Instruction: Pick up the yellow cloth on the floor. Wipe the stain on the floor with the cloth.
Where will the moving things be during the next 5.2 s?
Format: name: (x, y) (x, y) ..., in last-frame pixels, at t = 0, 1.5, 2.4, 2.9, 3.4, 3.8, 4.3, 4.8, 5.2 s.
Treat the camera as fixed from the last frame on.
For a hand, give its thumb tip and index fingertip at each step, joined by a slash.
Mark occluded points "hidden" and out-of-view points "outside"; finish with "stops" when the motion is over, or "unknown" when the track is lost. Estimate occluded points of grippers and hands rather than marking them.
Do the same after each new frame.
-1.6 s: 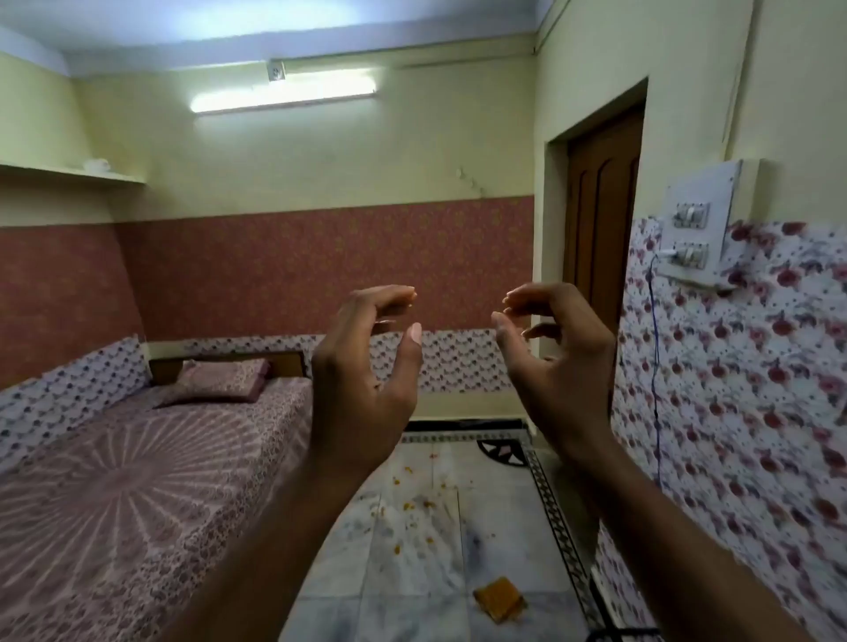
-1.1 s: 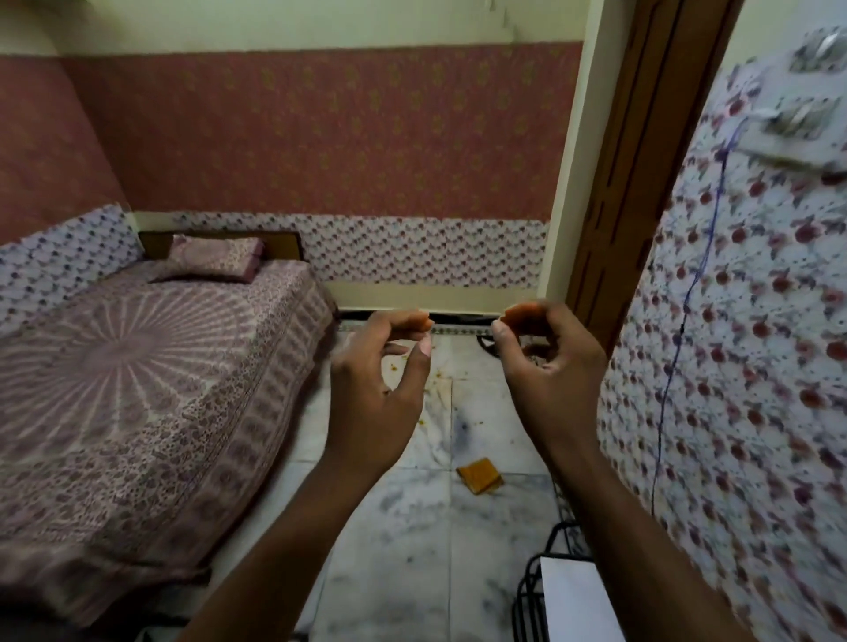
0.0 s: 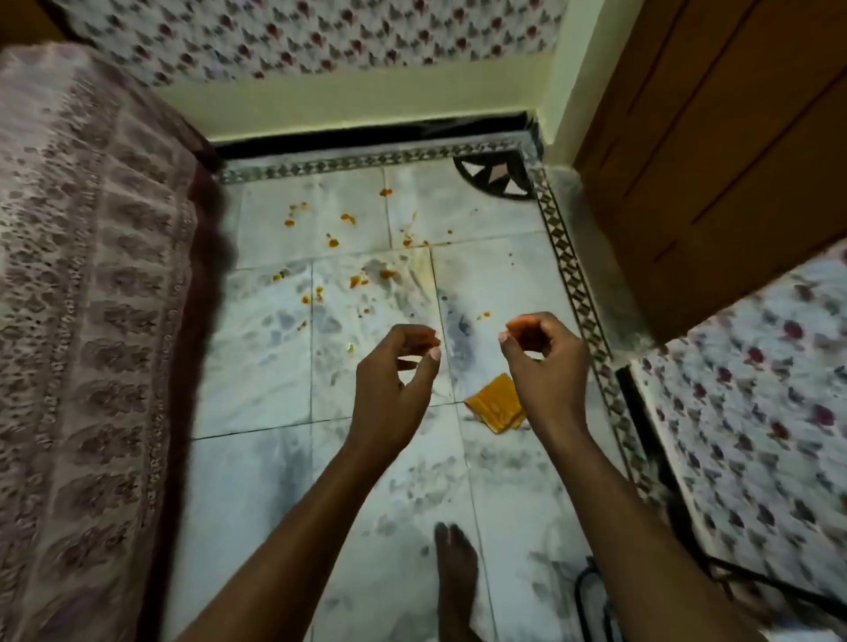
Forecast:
yellow cloth: (498, 402) (366, 391) (324, 371) (329, 373) (335, 354) (302, 368) (317, 364) (306, 373) (269, 344)
left hand: (432, 346)/(434, 337) (320, 396)/(312, 387) (278, 379)/(260, 371) (274, 383)/(261, 372) (261, 381)/(256, 368) (247, 374)/(237, 359) stops
right hand: (506, 335)/(507, 331) (353, 417)/(358, 386) (318, 391)/(314, 367) (328, 390)/(322, 369) (327, 366)/(330, 344) (302, 386)/(294, 364) (312, 386)/(309, 360) (307, 398)/(296, 376) (262, 365)/(257, 343)

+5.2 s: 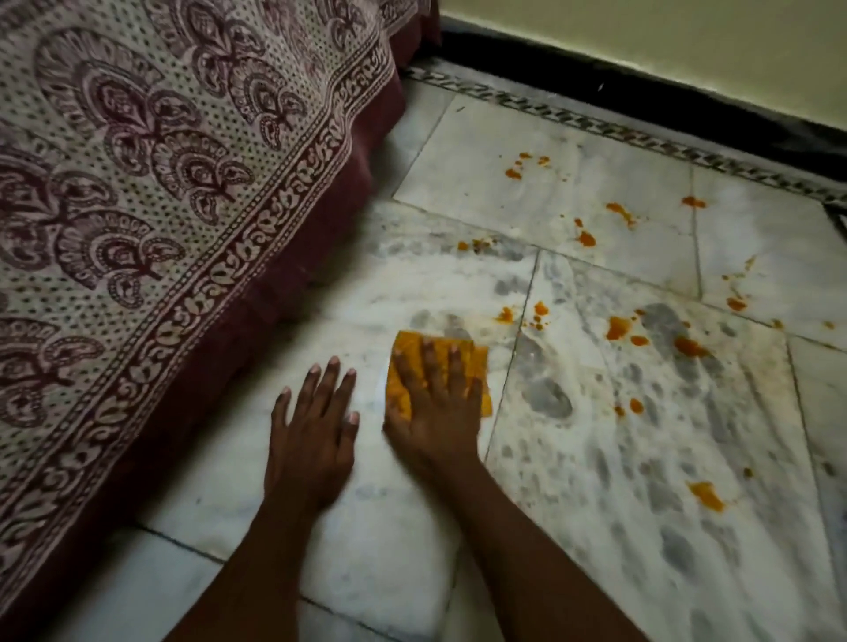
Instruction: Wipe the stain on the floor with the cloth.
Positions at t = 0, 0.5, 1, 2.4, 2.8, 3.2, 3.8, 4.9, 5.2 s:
yellow cloth: (438, 375) (498, 363) (505, 349) (450, 234) (480, 213) (526, 218) (480, 204) (484, 223) (532, 231)
left hand: (349, 412)/(348, 369) (407, 328)/(394, 295) (402, 328)/(394, 294) (402, 271)/(401, 245) (403, 270)/(401, 243) (403, 269)/(401, 242) (404, 270)/(402, 242) (405, 269)/(400, 249) (432, 219)/(431, 201)
right hand: (392, 406)/(404, 354) (461, 396)/(466, 348) (478, 373)/(480, 332) (412, 240)/(429, 214) (437, 211)/(456, 195) (482, 213)/(507, 198) (439, 211)/(454, 190) (443, 234)/(455, 207) (491, 233)/(507, 213)

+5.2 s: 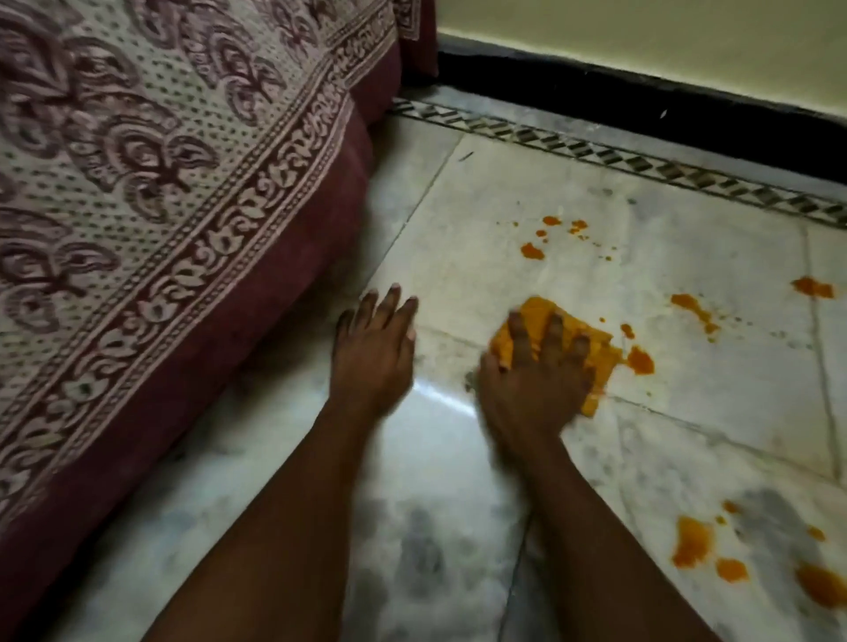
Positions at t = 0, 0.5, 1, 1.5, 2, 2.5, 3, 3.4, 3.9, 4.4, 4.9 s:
yellow cloth: (555, 353) (547, 282) (532, 260) (519, 242) (533, 200) (522, 177) (536, 167) (615, 193) (578, 203) (611, 205) (629, 224)
left hand: (407, 333)/(408, 302) (403, 328)/(406, 291) (407, 330)/(407, 299) (436, 258)/(439, 236) (436, 260)/(444, 232) (434, 263)/(437, 229) (435, 263)/(438, 228) (435, 264)/(438, 227) (433, 264)/(429, 230) stops
right hand: (491, 357)/(518, 320) (486, 297)/(514, 255) (477, 272)/(496, 236) (469, 251)/(493, 222) (482, 211)/(501, 187) (480, 179)/(502, 161) (494, 165)/(515, 146) (563, 180)/(590, 174) (526, 205)/(550, 184) (556, 200)/(584, 186) (575, 225)/(591, 204)

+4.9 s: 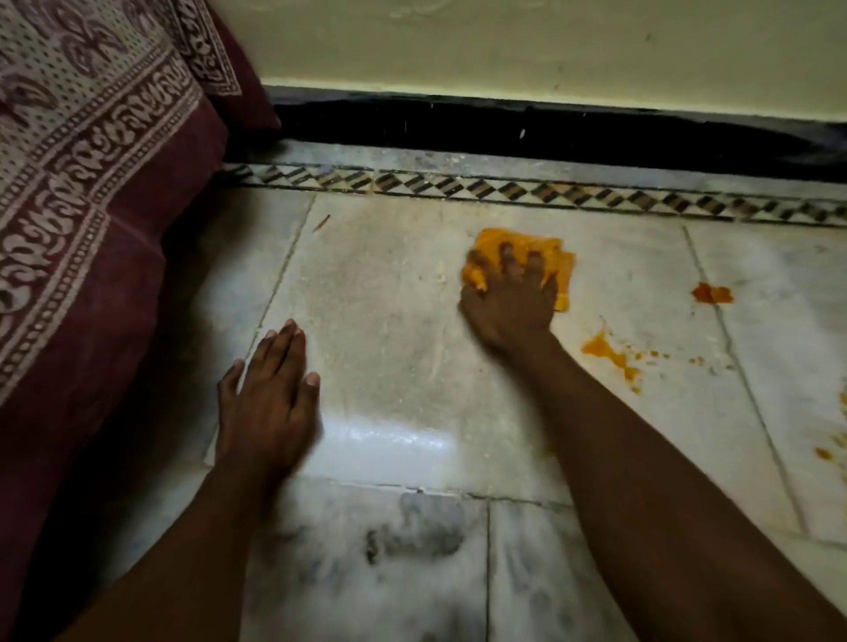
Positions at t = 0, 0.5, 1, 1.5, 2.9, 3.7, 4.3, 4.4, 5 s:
yellow cloth: (519, 269) (555, 286) (520, 269) (561, 287) (592, 357) (602, 252) (576, 250) (551, 289) (617, 413)
left hand: (309, 378)/(299, 333) (447, 387)/(425, 331) (440, 384)/(420, 329) (443, 384)/(423, 329) (443, 383)/(422, 328) (439, 386)/(419, 331) (442, 385)/(422, 329) (444, 382)/(422, 326) (444, 388)/(424, 336)
right hand: (462, 284)/(475, 252) (507, 313)/(513, 274) (476, 302)/(478, 262) (524, 331)/(518, 287) (547, 403)/(540, 353) (551, 255)/(565, 228) (521, 262)/(536, 232) (505, 317)/(507, 280) (566, 456)/(566, 396)

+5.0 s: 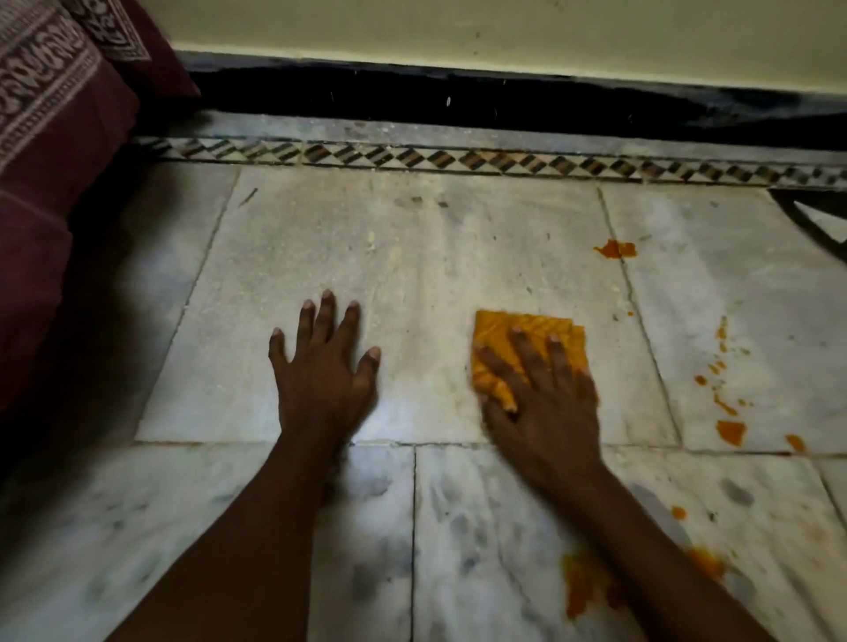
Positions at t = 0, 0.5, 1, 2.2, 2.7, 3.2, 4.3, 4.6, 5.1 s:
yellow cloth: (529, 357) (538, 365) (600, 400) (534, 421) (536, 507) (542, 551) outside outside outside
left hand: (372, 348)/(351, 300) (376, 351)/(351, 309) (407, 473)/(402, 423) (400, 471)/(393, 414) outside/(393, 591) outside/(393, 585) outside outside outside
right hand: (486, 400)/(486, 347) (493, 401)/(499, 350) (543, 426)/(572, 365) (470, 445)/(487, 388) (480, 561)/(478, 478) (490, 619)/(469, 533) outside outside outside

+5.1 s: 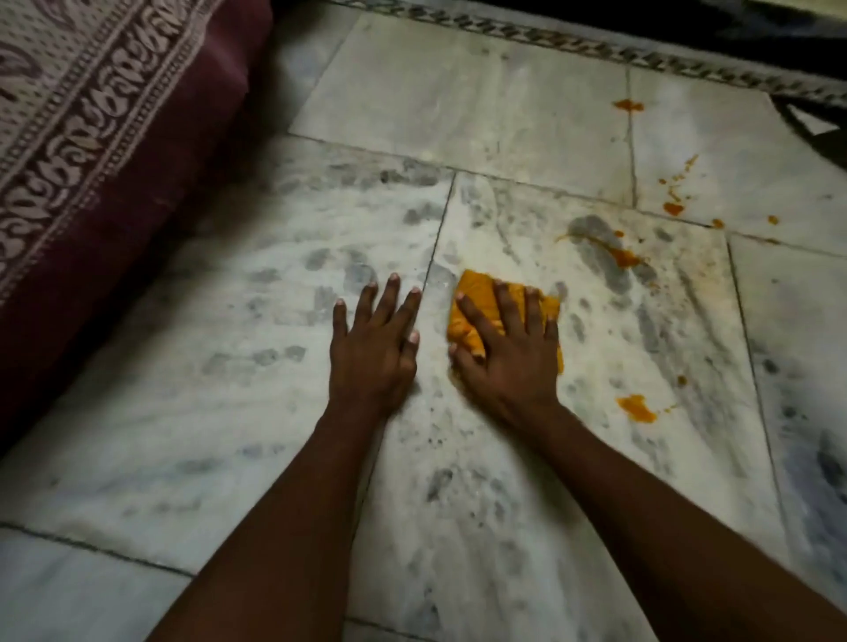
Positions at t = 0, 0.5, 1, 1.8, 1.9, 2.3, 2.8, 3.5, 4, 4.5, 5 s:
yellow cloth: (504, 319) (504, 405) (499, 478) (485, 462) (540, 501) (602, 570) (702, 611) (745, 554) (776, 583) (801, 569) (744, 480)
left hand: (409, 331)/(411, 285) (407, 335)/(401, 296) (377, 420)/(376, 372) (377, 419)/(378, 367) (380, 427)/(375, 375) (462, 500)/(437, 429) (508, 525)/(466, 437) (513, 526)/(476, 449) (533, 545)/(493, 467) (564, 530)/(561, 455) (567, 420)/(550, 361)
right hand: (454, 346)/(466, 300) (459, 440)/(463, 383) (458, 529)/(454, 459) (438, 515)/(438, 440) (492, 558)/(495, 478) (558, 640)/(551, 554) outside/(649, 579) (683, 554)/(684, 495) (698, 573)/(716, 520) (699, 553)/(742, 497) (651, 479)/(688, 428)

